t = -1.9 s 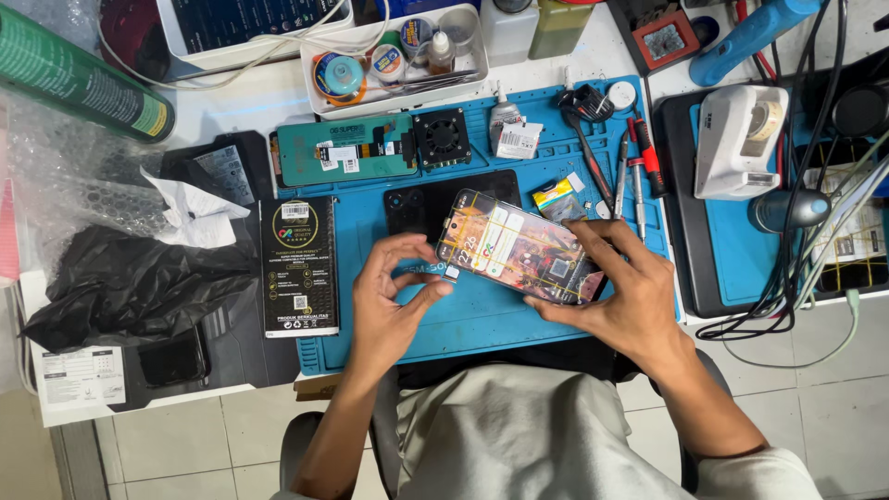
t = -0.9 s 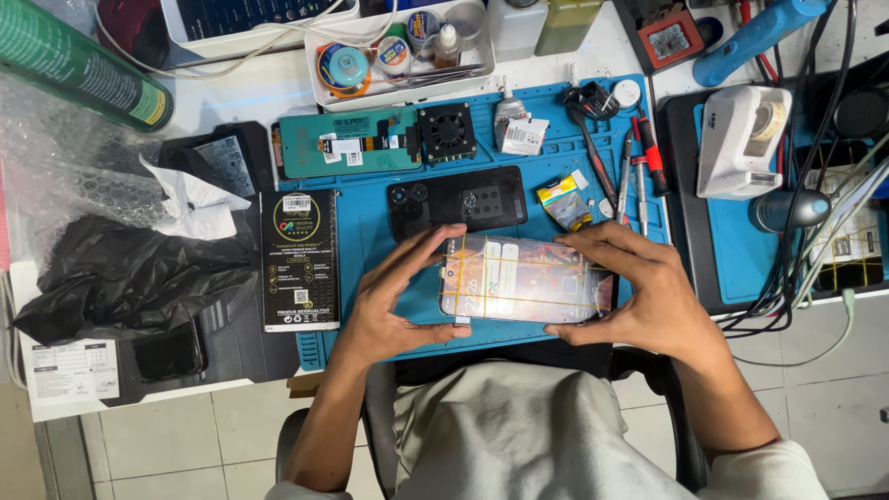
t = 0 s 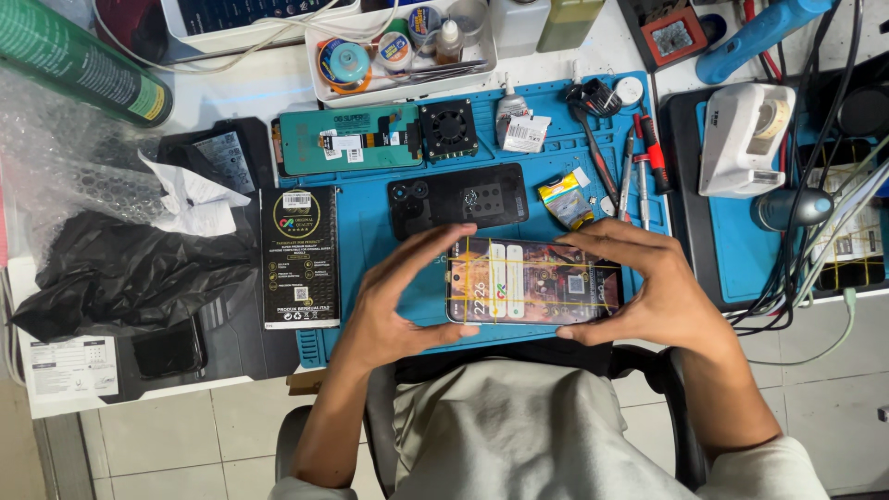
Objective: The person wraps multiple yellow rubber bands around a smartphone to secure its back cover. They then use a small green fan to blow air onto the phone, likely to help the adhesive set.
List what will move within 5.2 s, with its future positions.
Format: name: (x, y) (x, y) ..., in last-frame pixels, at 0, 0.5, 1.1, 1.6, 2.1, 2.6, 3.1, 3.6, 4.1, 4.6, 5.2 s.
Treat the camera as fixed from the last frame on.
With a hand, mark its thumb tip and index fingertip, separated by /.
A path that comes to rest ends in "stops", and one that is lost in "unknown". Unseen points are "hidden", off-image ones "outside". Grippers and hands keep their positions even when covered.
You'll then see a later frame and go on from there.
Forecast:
smartphone with lit screen: (533, 283) (543, 292) (546, 296) (543, 307) (550, 306) (550, 304) (549, 300) (548, 294) (548, 295) (527, 260) (448, 240)
left hand: (472, 330)/(457, 231) (484, 336)/(488, 324) (481, 343)/(475, 313) (483, 360)/(453, 230) (491, 357)/(479, 250) (483, 342)/(469, 243) (486, 342)/(444, 235) (502, 340)/(443, 240) (487, 341)/(435, 232) (440, 354)/(451, 223) (388, 221)/(470, 187)
right hand: (569, 335)/(567, 241) (584, 347)/(558, 262) (587, 354)/(561, 262) (590, 365)/(572, 265) (592, 362)/(576, 262) (595, 364)/(573, 263) (593, 359)/(575, 259) (591, 350)/(576, 252) (588, 348)/(574, 250) (545, 321)/(584, 233) (466, 324)/(502, 248)

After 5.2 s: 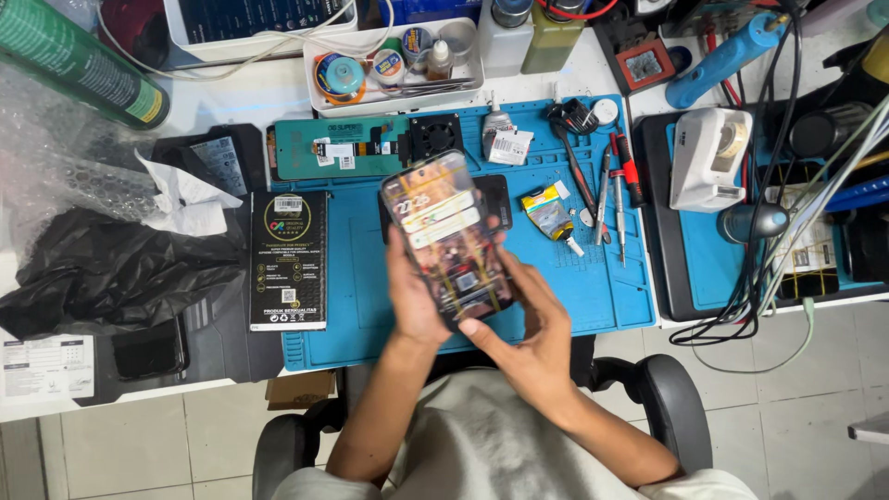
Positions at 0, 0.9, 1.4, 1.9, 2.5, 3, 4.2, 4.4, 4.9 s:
smartphone with lit screen: (447, 242) (377, 289) (471, 308) (497, 303) (475, 317) (468, 269) (535, 284) (528, 288) (459, 305)
yellow rubber band: hidden (499, 263) (570, 246) (615, 207) (496, 309) (469, 288) hidden hidden hidden
left hand: (389, 222)/(468, 192) (318, 253)/(397, 226) (425, 262)/(512, 282) (455, 254)/(538, 283) (491, 283)/(504, 310) (403, 255)/(501, 238) (483, 306)/(500, 231) (480, 321)/(482, 254) (464, 270)/(507, 261)
right hand: (463, 322)/(498, 250) (507, 287)/(510, 273) (589, 233)/(586, 225) (624, 234)/(624, 132) (524, 331)/(445, 190) (548, 287)/(596, 106) (535, 300)/(526, 239) (497, 292)/(499, 277) (510, 299)/(490, 243)

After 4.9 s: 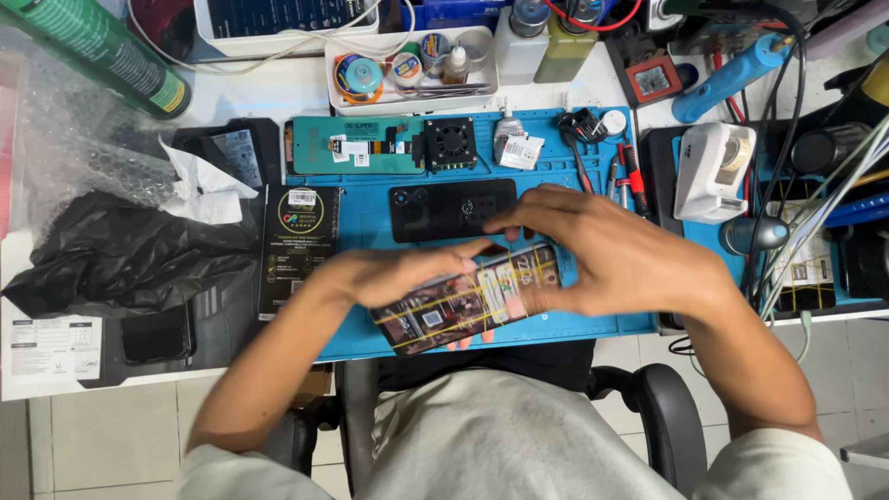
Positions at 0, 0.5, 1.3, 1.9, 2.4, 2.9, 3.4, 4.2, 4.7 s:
smartphone with lit screen: (465, 297) (458, 286) (483, 270) (500, 261) (497, 263) (494, 262) (482, 286) (470, 302) (487, 292)
left hand: (471, 263)/(512, 257) (453, 233)/(486, 285) (484, 340)/(488, 211) (489, 313)/(469, 212) (488, 321)/(465, 219) (494, 309)/(470, 210) (448, 182)/(500, 228) (461, 243)/(524, 294) (462, 221)/(546, 277)
right hand: (516, 292)/(498, 237) (514, 317)/(481, 226) (526, 308)/(509, 216) (533, 300)/(524, 209) (531, 302)/(521, 212) (531, 303)/(515, 208) (531, 316)/(496, 231) (567, 312)/(518, 213) (592, 290)/(551, 183)

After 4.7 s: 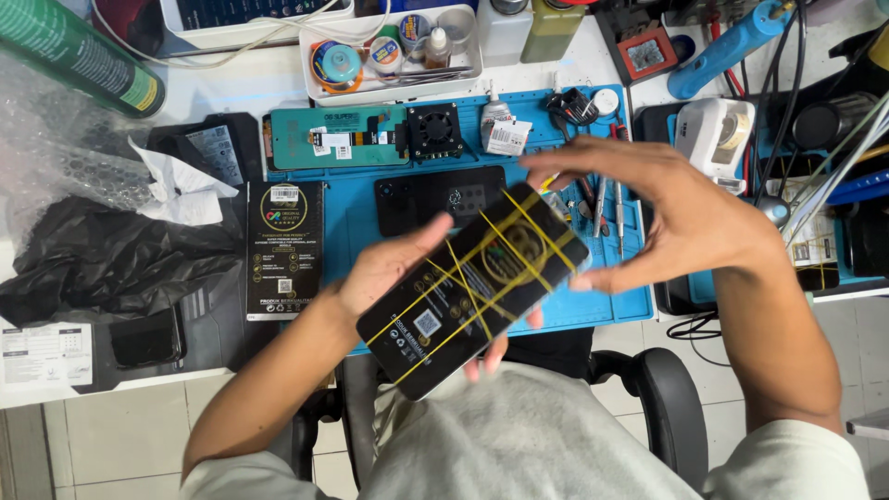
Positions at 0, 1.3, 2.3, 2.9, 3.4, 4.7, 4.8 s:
smartphone with lit screen: (472, 289) (293, 249) (307, 212) (328, 203) (331, 203) (313, 210) (309, 207)
left hand: (445, 215)/(532, 271) (234, 262)/(300, 193) (278, 241)/(315, 189) (294, 237)/(329, 186) (297, 234)/(329, 184) (277, 234)/(315, 176) (273, 232)/(310, 174)
right hand: (580, 283)/(534, 173) (346, 395)/(327, 366) outside outside outside outside outside

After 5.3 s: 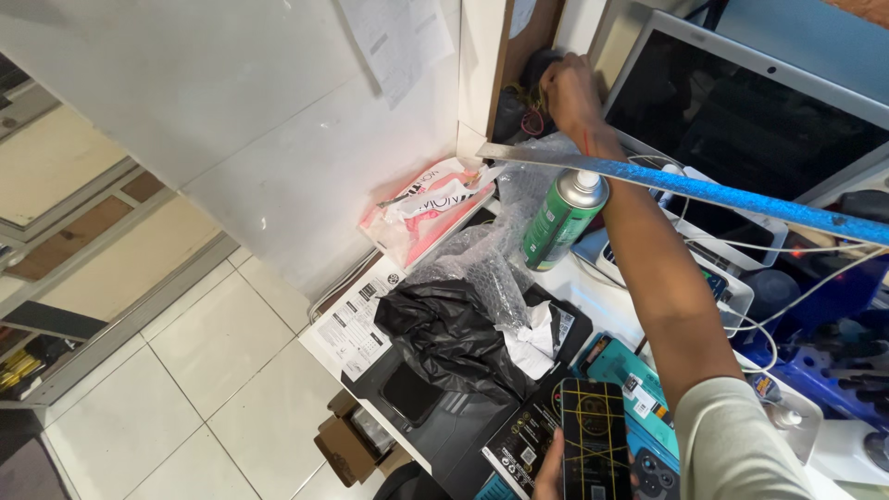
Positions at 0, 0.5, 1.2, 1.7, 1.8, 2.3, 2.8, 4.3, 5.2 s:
smartphone with lit screen: (594, 442) (586, 474) outside outside outside outside outside outside outside
bunch of yellow rubber bands: (539, 94) (586, 133) outside outside outside stops
left hand: (552, 426)/(610, 420) (543, 441)/(612, 450) (603, 499)/outside outside outside outside outside outside outside
right hand: (554, 86)/(545, 87) (611, 122)/(610, 121) outside outside outside outside outside outside outside

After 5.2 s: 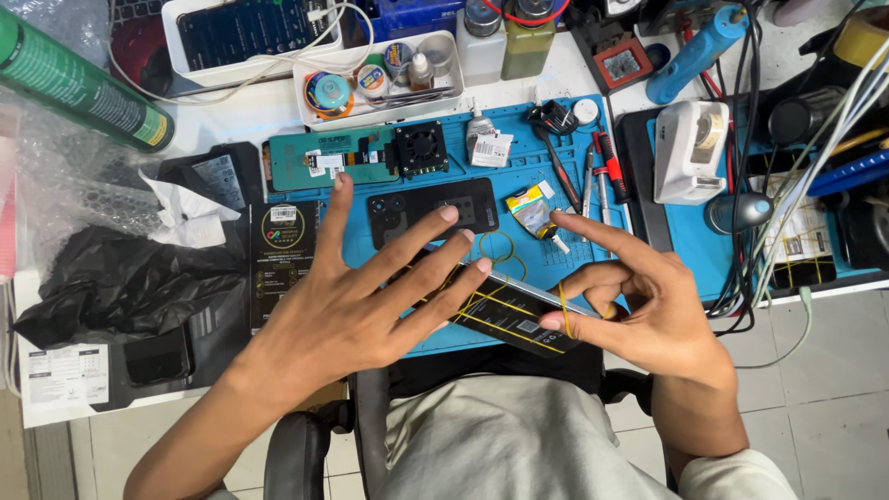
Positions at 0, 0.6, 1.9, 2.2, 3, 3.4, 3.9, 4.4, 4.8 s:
smartphone with lit screen: (493, 306) (503, 323) (500, 322) (501, 328) (498, 328) (493, 321) (506, 330) stops
yellow rubber band: (565, 311) (570, 319) (568, 311) (571, 315) (568, 313) (561, 308) (585, 311) stops
left hand: (434, 306)/(480, 267) (459, 354)/(484, 283) (456, 350)/(462, 276) (455, 366)/(484, 288) (468, 330)/(465, 286) (459, 302)/(454, 281) (461, 388)/(463, 280) (455, 380)/(471, 282) (469, 373)/(475, 296)
right hand: (554, 326)/(561, 219) (559, 339)/(563, 222) (559, 329)/(544, 225) (564, 331)/(545, 227) (561, 331)/(544, 229) (554, 325)/(537, 269) (573, 325)/(561, 274) stops

